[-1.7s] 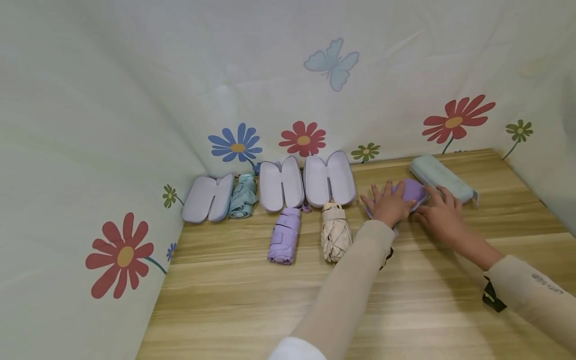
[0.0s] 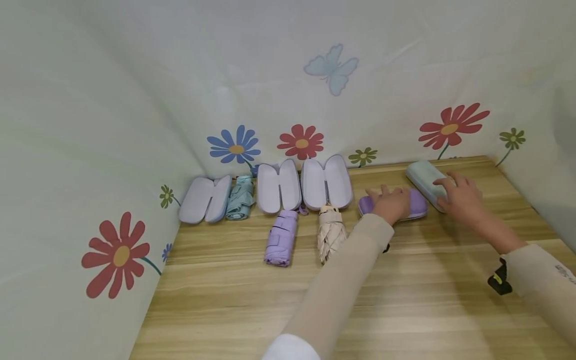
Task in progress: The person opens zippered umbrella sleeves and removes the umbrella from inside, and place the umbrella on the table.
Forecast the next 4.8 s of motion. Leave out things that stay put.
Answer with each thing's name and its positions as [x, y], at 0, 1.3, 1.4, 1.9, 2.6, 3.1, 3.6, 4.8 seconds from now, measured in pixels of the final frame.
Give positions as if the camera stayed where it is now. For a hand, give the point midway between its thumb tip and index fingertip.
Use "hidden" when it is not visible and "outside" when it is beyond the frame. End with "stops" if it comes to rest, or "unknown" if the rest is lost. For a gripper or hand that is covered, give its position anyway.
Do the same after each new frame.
purple zippered umbrella case: [393, 205] [402, 191] [401, 189] [397, 192] [387, 194] stops
left hand: [401, 197] [412, 207] [410, 201] [390, 184] [381, 216] [376, 207] [376, 197] [373, 193]
right hand: [428, 192] [422, 185] [422, 184] [409, 185] [398, 183] [397, 181] [399, 181] [394, 189]

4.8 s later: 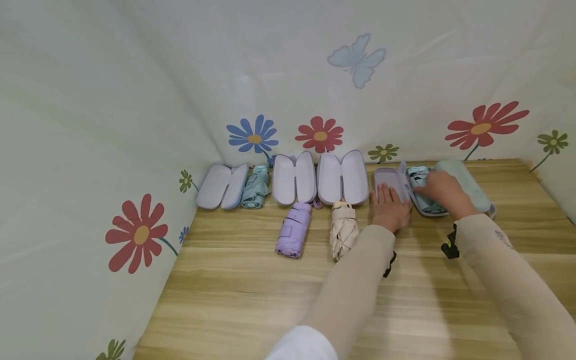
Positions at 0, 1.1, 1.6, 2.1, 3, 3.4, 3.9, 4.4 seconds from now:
light blue folded umbrella: [426, 191] [425, 191] [427, 186] [439, 194] [437, 248] [436, 249] [437, 252] [432, 249]
right hand: [414, 189] [410, 190] [414, 181] [424, 192] [418, 238] [430, 224] [462, 194] [451, 196]

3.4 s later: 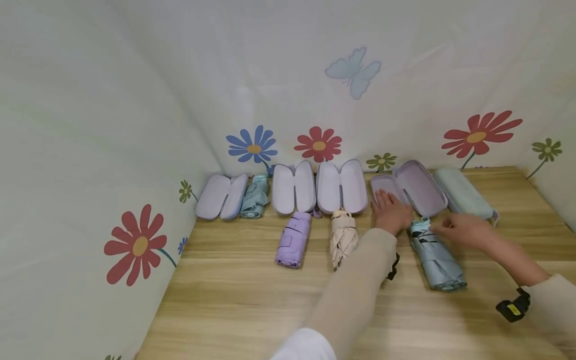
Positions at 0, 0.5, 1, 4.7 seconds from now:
purple zippered umbrella case: [409, 191] [415, 195] [412, 194] [391, 181]
light blue folded umbrella: [436, 256] [437, 259] [433, 256] [392, 231]
left hand: [392, 196] [428, 218] [429, 226] [467, 208]
right hand: [430, 231] [460, 201] [449, 203] [485, 221]

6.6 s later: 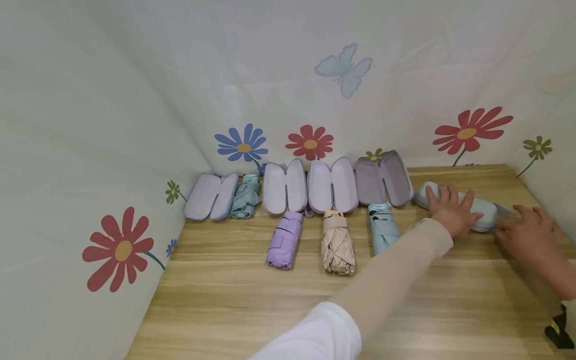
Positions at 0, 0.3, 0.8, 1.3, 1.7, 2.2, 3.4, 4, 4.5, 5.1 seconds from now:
mint green zippered umbrella case: [457, 207] [466, 209] [468, 210] [467, 210] [468, 210] [468, 209] [463, 217] stops
right hand: [490, 229] [504, 216] [497, 208] [495, 214] [488, 218] [476, 222] [476, 219] [489, 228] [491, 239] [490, 244]

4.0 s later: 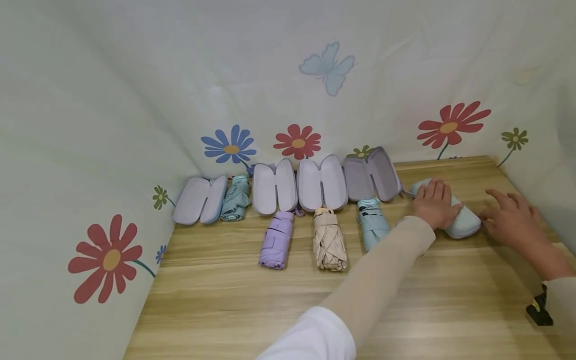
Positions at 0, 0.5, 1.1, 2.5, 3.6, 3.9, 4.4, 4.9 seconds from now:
left hand: [446, 193] [444, 193] [444, 193] [445, 195] [448, 203] [448, 201] [457, 207] [456, 208]
right hand: [472, 219] [475, 229] [474, 234] [457, 242] [480, 206] [478, 202] [480, 204] [480, 208]

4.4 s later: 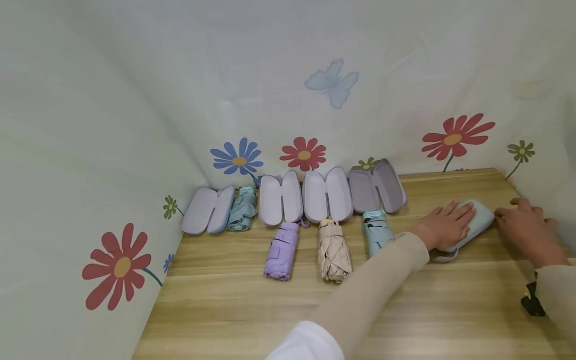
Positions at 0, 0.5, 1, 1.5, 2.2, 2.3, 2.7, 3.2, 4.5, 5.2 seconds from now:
right hand: [488, 215] [488, 220] [487, 223] [485, 230] [482, 233] [480, 234] [475, 237] [474, 238] [459, 248] [501, 215]

